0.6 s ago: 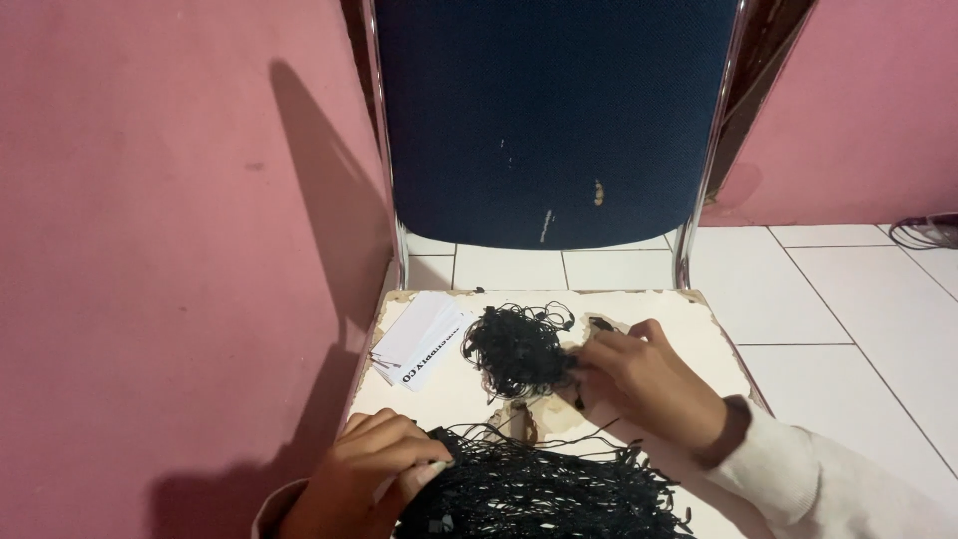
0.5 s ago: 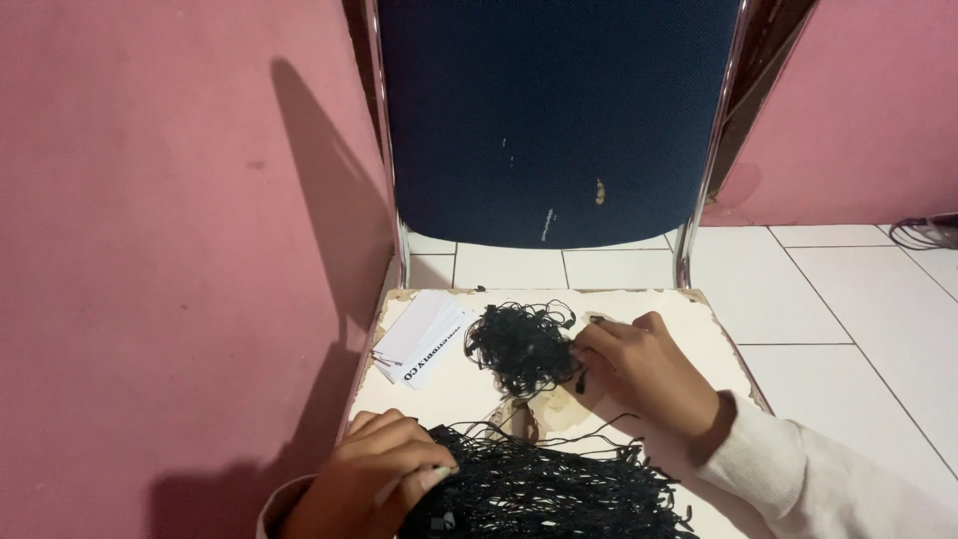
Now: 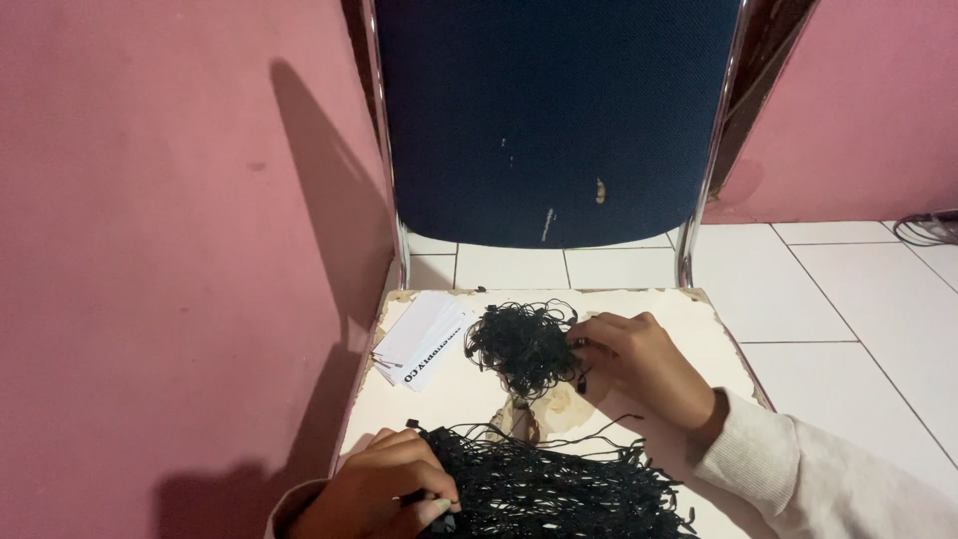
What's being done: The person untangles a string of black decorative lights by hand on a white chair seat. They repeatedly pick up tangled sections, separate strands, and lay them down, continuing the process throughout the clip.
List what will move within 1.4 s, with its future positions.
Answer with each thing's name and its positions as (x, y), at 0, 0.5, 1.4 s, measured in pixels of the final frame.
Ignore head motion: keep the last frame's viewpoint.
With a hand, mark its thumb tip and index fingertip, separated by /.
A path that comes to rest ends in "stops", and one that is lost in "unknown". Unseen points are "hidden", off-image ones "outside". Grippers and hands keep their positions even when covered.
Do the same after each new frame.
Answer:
single black string strand: hidden (581, 380) (523, 454)
left hand: (442, 494)/(450, 510) (433, 466)/(447, 458) (439, 486)/(388, 510)
right hand: (576, 349)/(569, 341) (607, 370)/(561, 331) (592, 471)/(599, 469)

